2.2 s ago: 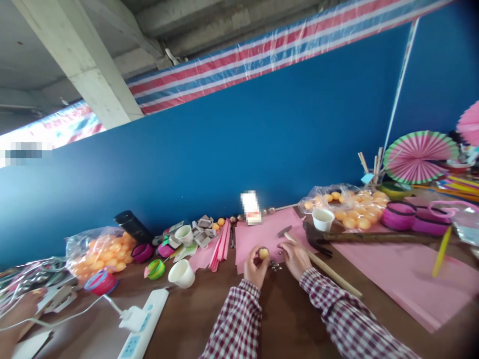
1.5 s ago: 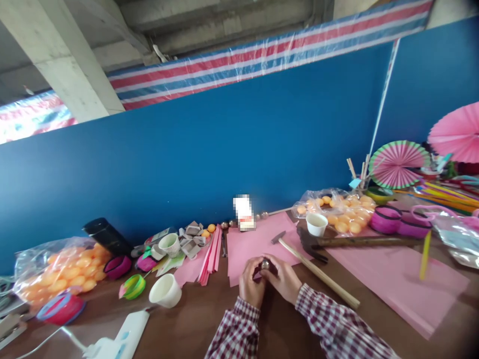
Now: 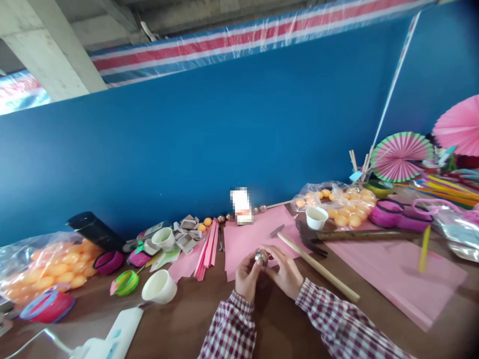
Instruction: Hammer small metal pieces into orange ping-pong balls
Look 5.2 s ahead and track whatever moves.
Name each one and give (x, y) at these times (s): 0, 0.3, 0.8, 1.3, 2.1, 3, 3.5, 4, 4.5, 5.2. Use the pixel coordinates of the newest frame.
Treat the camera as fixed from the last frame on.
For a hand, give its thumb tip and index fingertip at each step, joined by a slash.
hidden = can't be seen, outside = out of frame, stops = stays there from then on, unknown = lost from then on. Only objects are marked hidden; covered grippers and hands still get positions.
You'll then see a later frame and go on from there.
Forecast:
orange ball studded with metal tacks: (261, 258) (262, 258) (260, 260) (242, 253) (247, 252) (251, 256) (249, 254) (246, 253) stops
small hammer with light wooden handle: (314, 263) (314, 263) (314, 263) (306, 257) (308, 253) (299, 261) stops
left hand: (260, 261)/(260, 251) (262, 263)/(258, 249) (262, 263)/(256, 250) (242, 253)/(239, 243) (248, 255)/(244, 245) (255, 258)/(248, 246) (256, 259)/(247, 246) (252, 256)/(244, 245) (247, 254)/(247, 249) (246, 254)/(243, 244)
right hand: (267, 265)/(261, 248) (267, 264)/(260, 249) (267, 265)/(259, 248) (299, 245)/(293, 243) (291, 246)/(284, 239) (281, 253)/(274, 239) stops

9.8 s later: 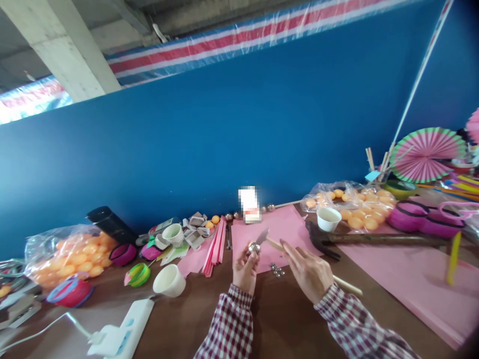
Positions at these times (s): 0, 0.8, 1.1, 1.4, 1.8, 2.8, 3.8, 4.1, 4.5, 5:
small hammer with light wooden handle: (305, 263) (306, 264) (306, 264) (308, 261) (308, 263) (306, 262) (324, 263) stops
left hand: (255, 253)/(250, 243) (252, 253)/(250, 244) (252, 253)/(250, 243) (250, 253)/(249, 243) (253, 252)/(252, 247) (249, 249)/(257, 250) (244, 250)/(251, 243) (245, 250)/(254, 245) stops
right hand: (289, 255)/(283, 238) (288, 256)/(281, 240) (288, 255)/(281, 240) (290, 254)/(285, 237) (289, 255)/(283, 238) (287, 256)/(281, 240) (305, 249)/(296, 240) (305, 249)/(296, 241) (304, 249)/(295, 240) (285, 255)/(278, 255)

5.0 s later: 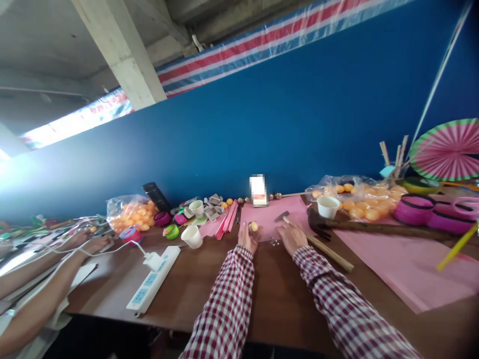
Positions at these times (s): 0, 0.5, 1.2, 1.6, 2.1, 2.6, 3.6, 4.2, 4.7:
orange ball studded with metal tacks: (253, 227) (254, 226) (253, 226) (254, 227) (257, 228) (258, 226) (261, 227) stops
left hand: (246, 221)/(256, 222) (246, 220)/(256, 221) (246, 221)/(256, 222) (249, 222)/(257, 221) (254, 223)/(257, 219) (254, 223)/(257, 220) (258, 226)/(261, 221) (261, 228)/(262, 221) (262, 229)/(262, 220)
right hand: (282, 229)/(277, 231) (281, 230)/(280, 235) (282, 231)/(281, 235) (283, 231)/(282, 236) (281, 230)/(280, 234) (272, 223)/(271, 225) (271, 225)/(271, 229) (268, 228)/(270, 229) (268, 228)/(268, 231)

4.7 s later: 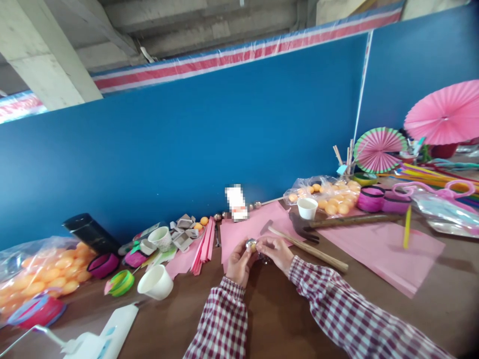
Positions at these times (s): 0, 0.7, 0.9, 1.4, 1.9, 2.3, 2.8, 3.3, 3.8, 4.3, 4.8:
right hand: (258, 246)/(258, 249) (258, 247)/(259, 250) (257, 247)/(259, 251) (257, 248)/(258, 251) (257, 248)/(258, 251) (257, 248)/(258, 252) (257, 248)/(259, 252) (257, 248)/(260, 252) (257, 248)/(258, 243) (257, 248)/(253, 240) (257, 246)/(253, 240)

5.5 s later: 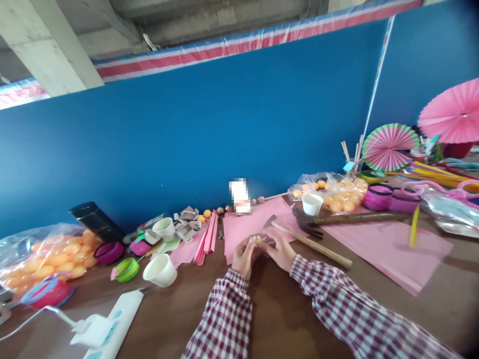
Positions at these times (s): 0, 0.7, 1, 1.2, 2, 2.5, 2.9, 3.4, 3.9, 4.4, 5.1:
left hand: (254, 239)/(258, 234) (254, 240)/(255, 234) (253, 240)/(255, 234) (252, 239)/(254, 235) (247, 237)/(250, 233) stops
right hand: (260, 244)/(256, 232) (261, 244)/(258, 230) (262, 244)/(257, 234) (263, 241)/(260, 228) (268, 242)/(266, 246) (271, 248)/(270, 250) (269, 240)/(266, 241) (269, 236)/(268, 238) (267, 234)/(267, 238) (265, 238)/(265, 237) (268, 242)/(257, 234)

